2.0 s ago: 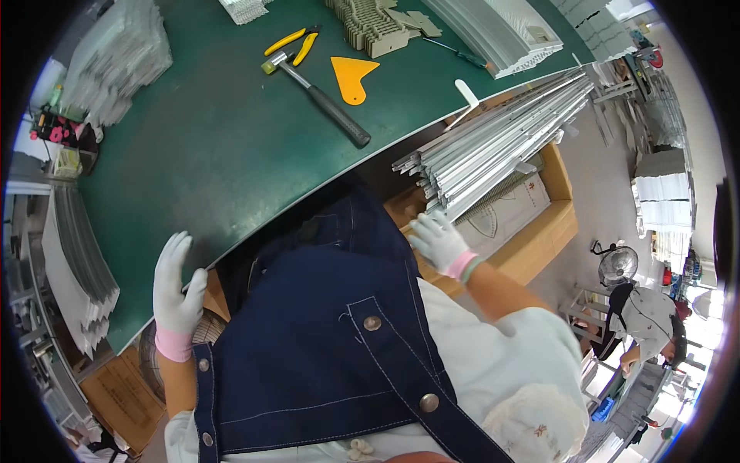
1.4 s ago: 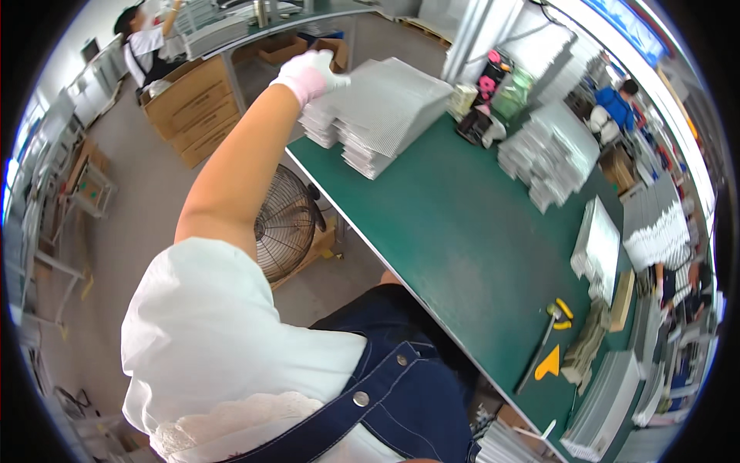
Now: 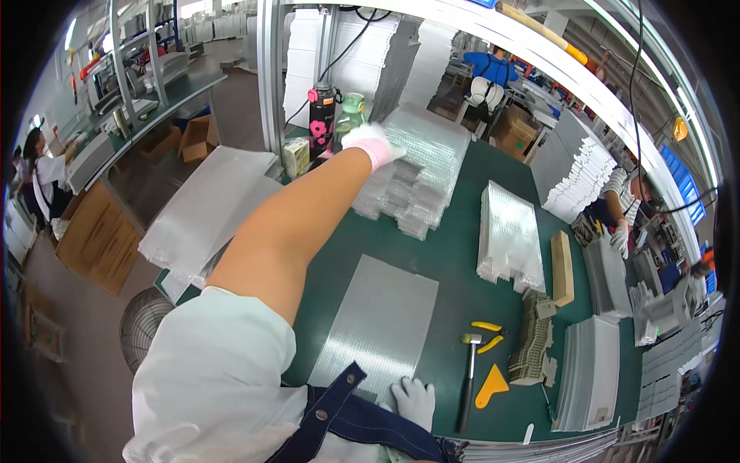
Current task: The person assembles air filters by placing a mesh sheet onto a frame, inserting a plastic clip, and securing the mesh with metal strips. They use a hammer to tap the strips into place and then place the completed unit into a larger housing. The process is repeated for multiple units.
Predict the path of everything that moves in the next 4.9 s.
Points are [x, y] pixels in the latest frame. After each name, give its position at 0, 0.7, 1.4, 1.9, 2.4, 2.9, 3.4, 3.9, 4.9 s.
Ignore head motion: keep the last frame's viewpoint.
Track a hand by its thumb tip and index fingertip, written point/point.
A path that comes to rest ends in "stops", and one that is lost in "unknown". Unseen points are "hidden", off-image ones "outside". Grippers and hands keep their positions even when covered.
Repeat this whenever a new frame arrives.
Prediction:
notched metal mesh sheet: hidden hidden [433, 140] [435, 129] [433, 134] [454, 133] [531, 95] [404, 331] [382, 339]
left hand: [401, 149]/[373, 140] [396, 121]/[396, 117] [390, 138]/[391, 132] [405, 103]/[394, 106] [379, 93]/[365, 87] [450, 170]/[443, 139] [444, 164]/[438, 147] [361, 328]/[350, 310] [352, 334]/[337, 321]
right hand: [380, 408]/[393, 389] [383, 406]/[397, 388] [479, 163]/[488, 170] [483, 137]/[495, 119] [488, 151]/[486, 145] [480, 149]/[487, 143] [587, 159]/[583, 140] [445, 388]/[452, 372] [408, 380]/[427, 372]

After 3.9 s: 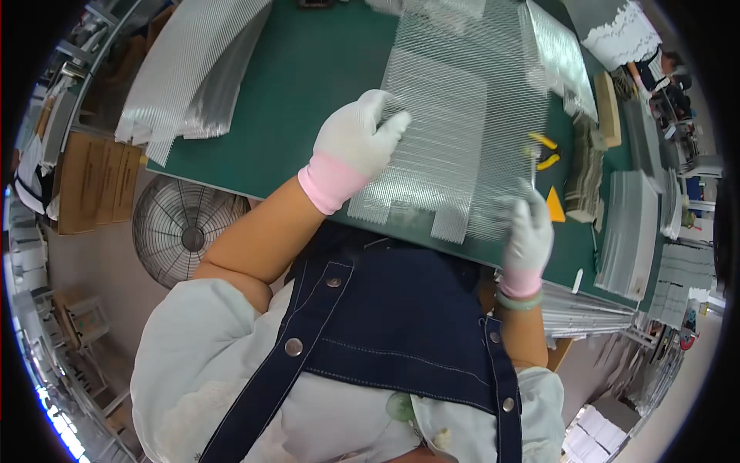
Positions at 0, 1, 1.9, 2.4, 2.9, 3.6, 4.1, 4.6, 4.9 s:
notched metal mesh sheet: [465, 122] [426, 144] [428, 135] [428, 135] [428, 135] [428, 135] hidden hidden hidden
shiny notched metal mesh sheet: [562, 56] [562, 56] [563, 50] [584, 26] [538, 134] [446, 138] [426, 144] stops
left hand: [409, 120]/[389, 103] [389, 141]/[367, 129] [400, 143]/[394, 131] [392, 146]/[388, 124] [504, 134]/[508, 124] [393, 170]/[367, 145] [381, 180]/[353, 163] [378, 177]/[346, 163] [381, 184]/[361, 167]
right hand: [515, 200]/[518, 183] [460, 195]/[478, 187] [553, 57]/[564, 61] [608, 58]/[634, 69] [482, 222]/[527, 185] [475, 216]/[476, 218] [459, 205]/[472, 219] [451, 207]/[479, 207] [454, 206]/[477, 203]

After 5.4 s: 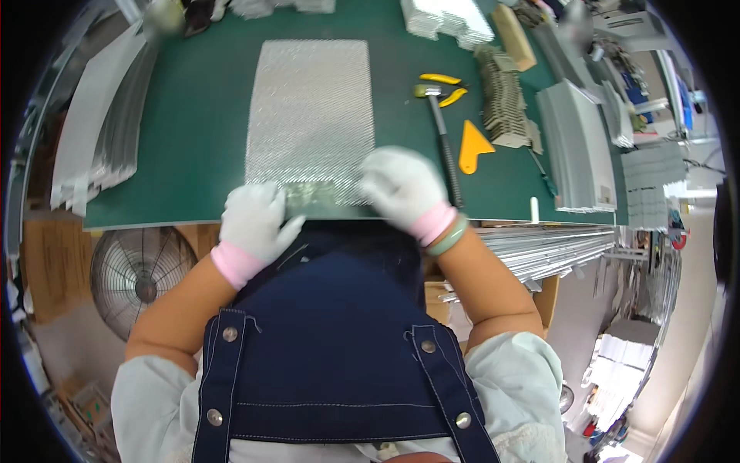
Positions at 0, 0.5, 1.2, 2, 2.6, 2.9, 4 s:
shiny notched metal mesh sheet: [312, 119] [312, 130] [315, 138] [312, 139] [316, 138] [323, 135] [331, 147]
gray-green plastic clip: [533, 135] [512, 141] [314, 253] [304, 239] [308, 234] [310, 233] [326, 240]
left hand: [294, 224]/[281, 199] [267, 214]/[286, 234] [276, 210]/[292, 205] [301, 231]/[308, 231] [298, 228]/[309, 234] [319, 187]/[332, 151] [326, 204]/[344, 172]
right hand: [381, 175]/[388, 163] [516, 140]/[522, 137] [346, 242]/[338, 233] [341, 228]/[336, 223] [364, 215]/[354, 213] [328, 236]/[318, 247] [343, 230]/[328, 240]

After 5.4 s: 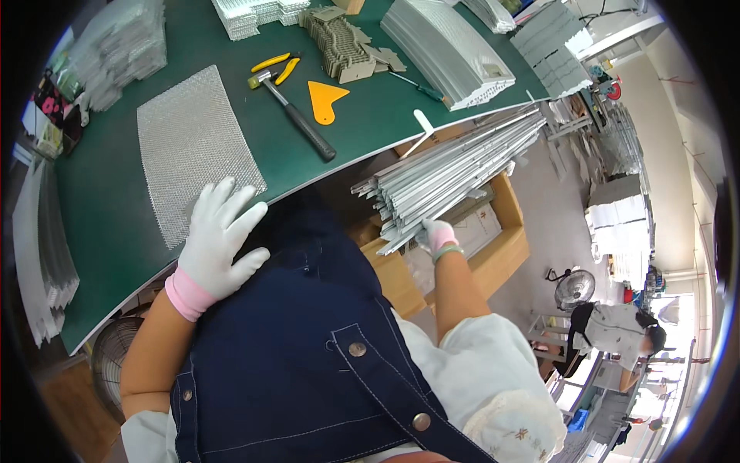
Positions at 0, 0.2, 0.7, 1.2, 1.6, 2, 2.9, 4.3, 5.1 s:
shiny notched metal mesh sheet: [194, 148] [194, 148] [194, 148] [194, 148] [195, 195] [193, 186] [195, 194] [191, 187] [192, 184]
gray-green plastic clip: hidden [201, 212] [201, 212] [201, 212] [226, 265] [215, 250] [229, 256] [220, 248] [214, 250]
bendable aluminum frame strip: [445, 208] [436, 208] [247, 307] [228, 238] [249, 290] [243, 280] [282, 262] [248, 285] [241, 275]
left hand: [259, 254]/[257, 205] [272, 266]/[271, 213] [47, 237]/[85, 228] [159, 233]/[150, 225] [192, 293]/[185, 299] [179, 277]/[188, 284] [201, 297]/[206, 298] [188, 283]/[192, 268] [178, 268]/[179, 252]
right hand: [422, 217]/[421, 222] [446, 181]/[435, 184] [446, 165]/[437, 151] [262, 178]/[261, 163] [273, 227]/[281, 199] [270, 210]/[273, 207] [282, 211]/[283, 218] [272, 209]/[274, 212] [267, 213]/[261, 206]

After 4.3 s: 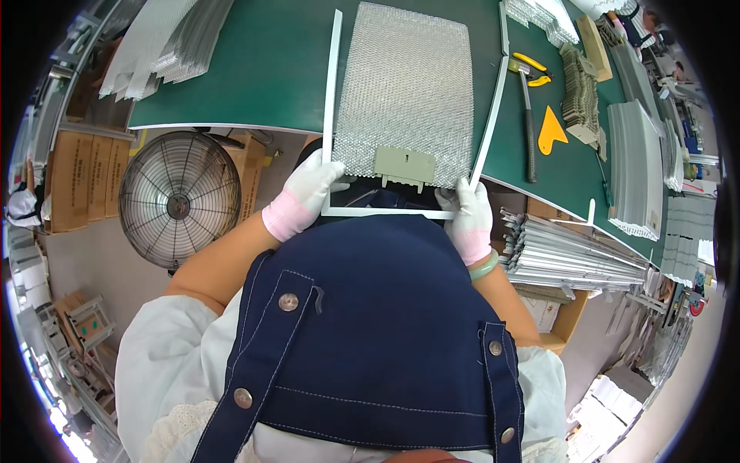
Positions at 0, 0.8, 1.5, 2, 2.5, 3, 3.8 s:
shiny notched metal mesh sheet: [407, 93] [405, 91] [401, 99] [407, 106] [410, 112] [403, 119] [398, 117]
gray-green plastic clip: [405, 166] [398, 162] [404, 176] stops
bendable aluminum frame strip: [388, 213] [391, 200] [393, 203] [399, 201] [397, 200] stops
left hand: [340, 163]/[349, 153] [343, 143]/[352, 130] [355, 154]/[362, 138] [356, 143]/[366, 137] [362, 147]/[370, 144] [356, 161]/[366, 150] [356, 183]/[370, 158]
right hand: [464, 177]/[458, 180] [458, 176]/[455, 166] [467, 173]/[462, 166] [470, 174]/[462, 162] [468, 170]/[461, 165] [461, 178]/[453, 173] [454, 171]/[450, 166]

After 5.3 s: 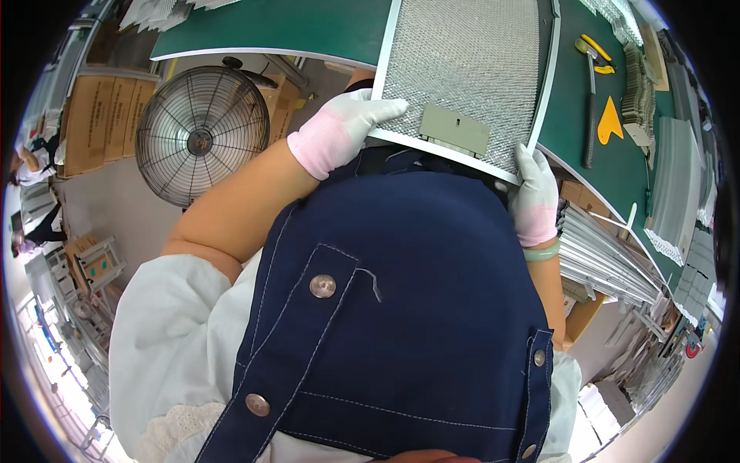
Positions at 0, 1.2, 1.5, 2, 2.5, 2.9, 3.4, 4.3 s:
shiny notched metal mesh sheet: [462, 69] [462, 61] [455, 62] [457, 64] [461, 69] [475, 50] [516, 13] outside
gray-green plastic clip: [454, 130] [458, 120] [449, 126] [443, 121] [437, 150] [441, 157] [456, 163] [476, 173]
bendable aluminum frame strip: [444, 153] [448, 145] [441, 149] [434, 143] [427, 170] [426, 179] [444, 185] [469, 202]
left hand: [402, 104]/[407, 104] [405, 132]/[417, 103] [394, 76]/[404, 75] [390, 87]/[400, 81] [396, 104]/[413, 106] [418, 26]/[419, 25] outside unknown
right hand: [525, 142]/[512, 142] [524, 129]/[516, 125] [522, 135]/[511, 137] [514, 130]/[501, 124] [526, 129]/[515, 133] [528, 137]/[518, 122] [554, 149]/[552, 118] [577, 166]/[580, 124]

